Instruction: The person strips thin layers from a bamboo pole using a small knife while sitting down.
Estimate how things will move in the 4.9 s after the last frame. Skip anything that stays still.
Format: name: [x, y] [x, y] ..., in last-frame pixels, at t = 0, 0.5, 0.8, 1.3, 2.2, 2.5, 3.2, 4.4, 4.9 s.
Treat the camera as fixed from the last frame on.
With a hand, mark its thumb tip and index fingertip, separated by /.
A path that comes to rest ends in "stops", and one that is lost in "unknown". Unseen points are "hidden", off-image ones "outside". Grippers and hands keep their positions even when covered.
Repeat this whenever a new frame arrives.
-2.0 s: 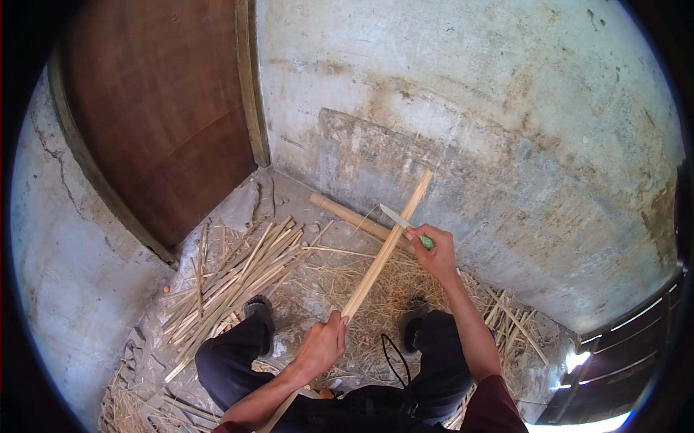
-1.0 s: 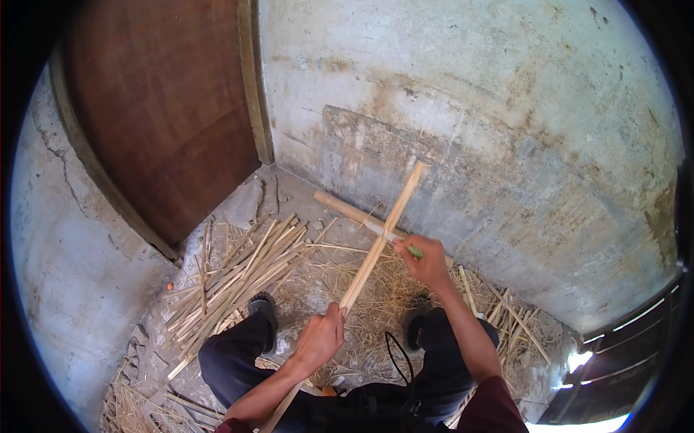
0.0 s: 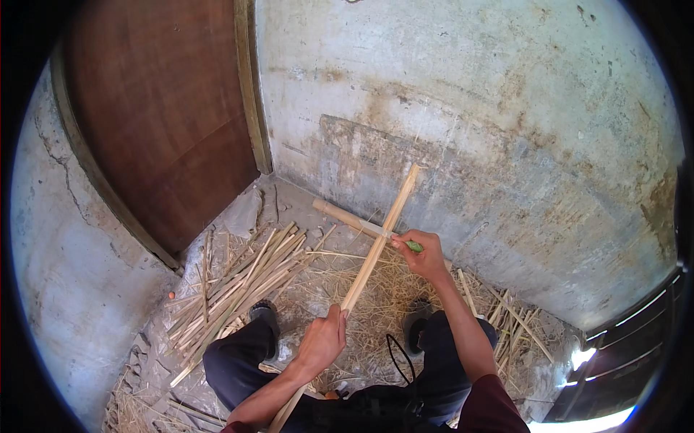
long bamboo strip: [355, 291] [354, 290] [356, 293] [376, 303] [361, 291] [347, 286] [329, 291] [338, 291] [338, 291]
small green-handled knife: [394, 237] [376, 262] [393, 238] [443, 216] [410, 247] [394, 262] [398, 264] [351, 285] [348, 278]
left hand: [346, 315]/[337, 319] [345, 316]/[337, 320] [345, 318]/[338, 322] [357, 330]/[348, 333] [349, 309]/[348, 313] [345, 301]/[340, 301] [333, 303]/[327, 299] [334, 311]/[327, 306] [334, 305]/[329, 303]
right hand: [396, 243]/[397, 240] [387, 259]/[386, 258] [395, 246]/[396, 245] [434, 217]/[435, 217] [407, 253]/[411, 241] [391, 264]/[390, 263] [380, 276]/[376, 275] [360, 292]/[363, 283] [363, 285]/[358, 278]

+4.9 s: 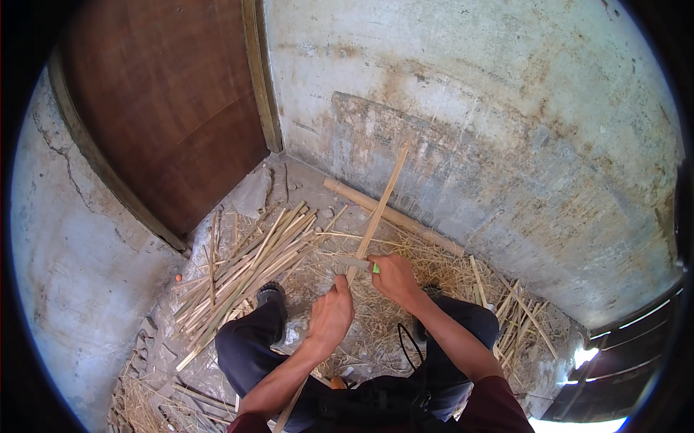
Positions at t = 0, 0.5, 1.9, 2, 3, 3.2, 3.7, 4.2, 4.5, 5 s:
long bamboo strip: [349, 277] [349, 276] [367, 282] [367, 283] [387, 295] [384, 297] [372, 287] [360, 285] stops
small green-handled knife: [360, 263] [360, 263] [414, 221] [413, 222] [459, 203] [454, 196] [438, 222] [370, 263] [368, 265] [373, 254]
left hand: [345, 292]/[339, 290] [342, 297]/[338, 291] [350, 313]/[349, 307] [350, 313]/[349, 307] [359, 331]/[359, 323] [357, 334]/[358, 325] [364, 313]/[357, 310] [360, 300]/[359, 304] [358, 300]/[357, 303] [354, 302]/[354, 300]
right hand: [376, 271]/[370, 263] [375, 266]/[368, 256] [419, 225]/[415, 217] [419, 225]/[416, 216] [456, 209]/[453, 212] [452, 221]/[455, 225] [433, 226]/[431, 228] [389, 272]/[383, 262] [386, 275]/[380, 266] [390, 263]/[386, 255]

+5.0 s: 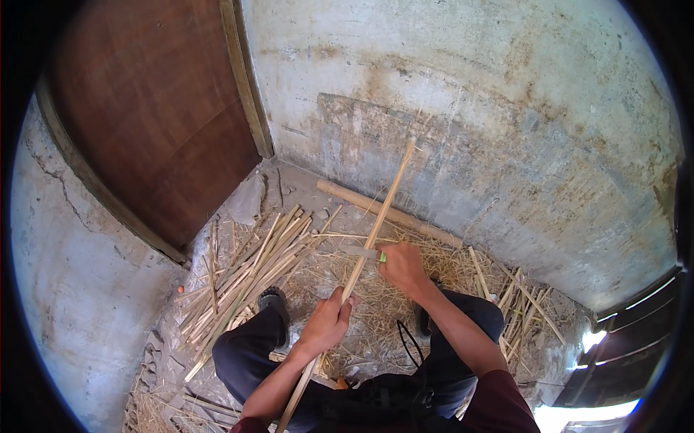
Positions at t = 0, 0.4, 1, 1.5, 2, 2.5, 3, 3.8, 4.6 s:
small green-handled knife: [367, 253] [376, 247] [358, 257] [369, 245] [369, 242] [392, 224] [409, 204] hidden [370, 259]
left hand: [348, 302]/[349, 300] [348, 300]/[347, 300] [347, 297]/[351, 302] [348, 297]/[348, 298] [346, 299]/[348, 299] [348, 304]/[348, 303] [352, 311]/[350, 309] [353, 298]/[363, 315] [340, 284]/[356, 309]
right hand: [384, 261]/[379, 253] [380, 258]/[380, 245] [364, 267]/[368, 259] [369, 257]/[376, 254] [370, 255]/[378, 252] [388, 228]/[394, 228] [409, 205]/[414, 207] [462, 192]/[463, 202] [375, 269]/[381, 265]

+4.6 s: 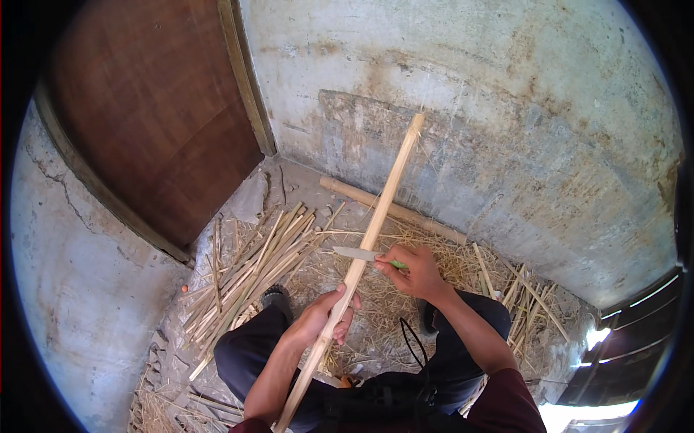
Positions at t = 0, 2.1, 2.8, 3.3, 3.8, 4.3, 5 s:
long bamboo strip: [354, 275] [351, 279] [360, 283] [371, 289] [368, 289] [352, 278] [352, 270]
small green-handled knife: [372, 257] [377, 241] [392, 234] [439, 193] [447, 203] [367, 268] [362, 274]
left hand: [342, 283]/[358, 308] [359, 301]/[352, 297] [366, 309]/[359, 308] [368, 321]/[363, 319] [367, 319]/[364, 312] [354, 307]/[355, 309] [350, 307]/[354, 310]
right hand: [377, 267]/[384, 263] [385, 247]/[391, 246] [397, 239]/[400, 239] [438, 190]/[440, 194] [435, 200]/[439, 205] [369, 276]/[374, 272] [364, 279]/[372, 276]

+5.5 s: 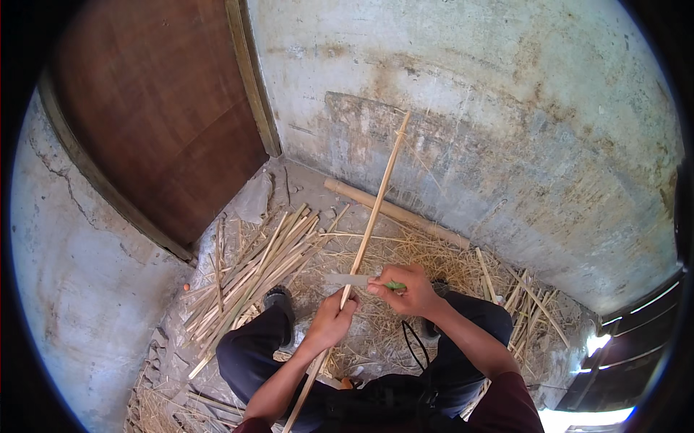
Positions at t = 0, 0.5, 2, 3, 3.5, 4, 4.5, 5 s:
small green-handled knife: [369, 281] [367, 276] [367, 276] [367, 271] [384, 251] [374, 261] [373, 266] [370, 270]
right hand: [372, 286]/[379, 285] [369, 283]/[377, 281] [371, 279]/[378, 278] [369, 280]/[376, 278] [384, 260]/[391, 261] [378, 270]/[382, 269] [382, 267]/[386, 266] [376, 271]/[383, 270]

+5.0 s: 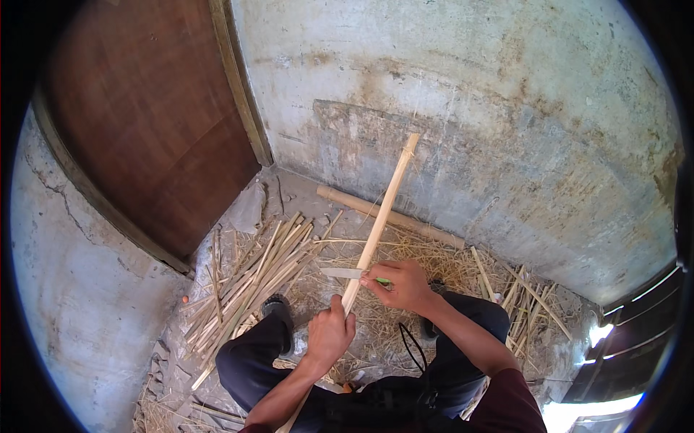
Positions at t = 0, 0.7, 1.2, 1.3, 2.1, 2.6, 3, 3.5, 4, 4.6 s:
long bamboo strip: [354, 286] [356, 287] [359, 289] [359, 290] [370, 294] [352, 288] [353, 281] [353, 284] [356, 286] [360, 289]
small green-handled knife: [362, 275] [390, 239] [406, 221] [399, 226] [432, 219] [361, 280] [364, 275] [368, 266] [387, 244] [379, 252]
left hand: [351, 315]/[338, 305] [352, 317]/[339, 308] [354, 321]/[342, 311] [356, 322]/[343, 313] [364, 326]/[363, 317] [351, 320]/[356, 320] [350, 313]/[353, 315] [351, 313]/[353, 312] [353, 316]/[354, 314] [356, 318]/[355, 314]
right hand: [368, 275]/[375, 274] [388, 248]/[390, 248] [406, 223]/[409, 227] [405, 225]/[410, 230] [423, 214]/[426, 219] [365, 285]/[371, 283] [367, 279]/[375, 278] [368, 273]/[377, 274] [386, 252]/[389, 251] [385, 253]/[392, 255]

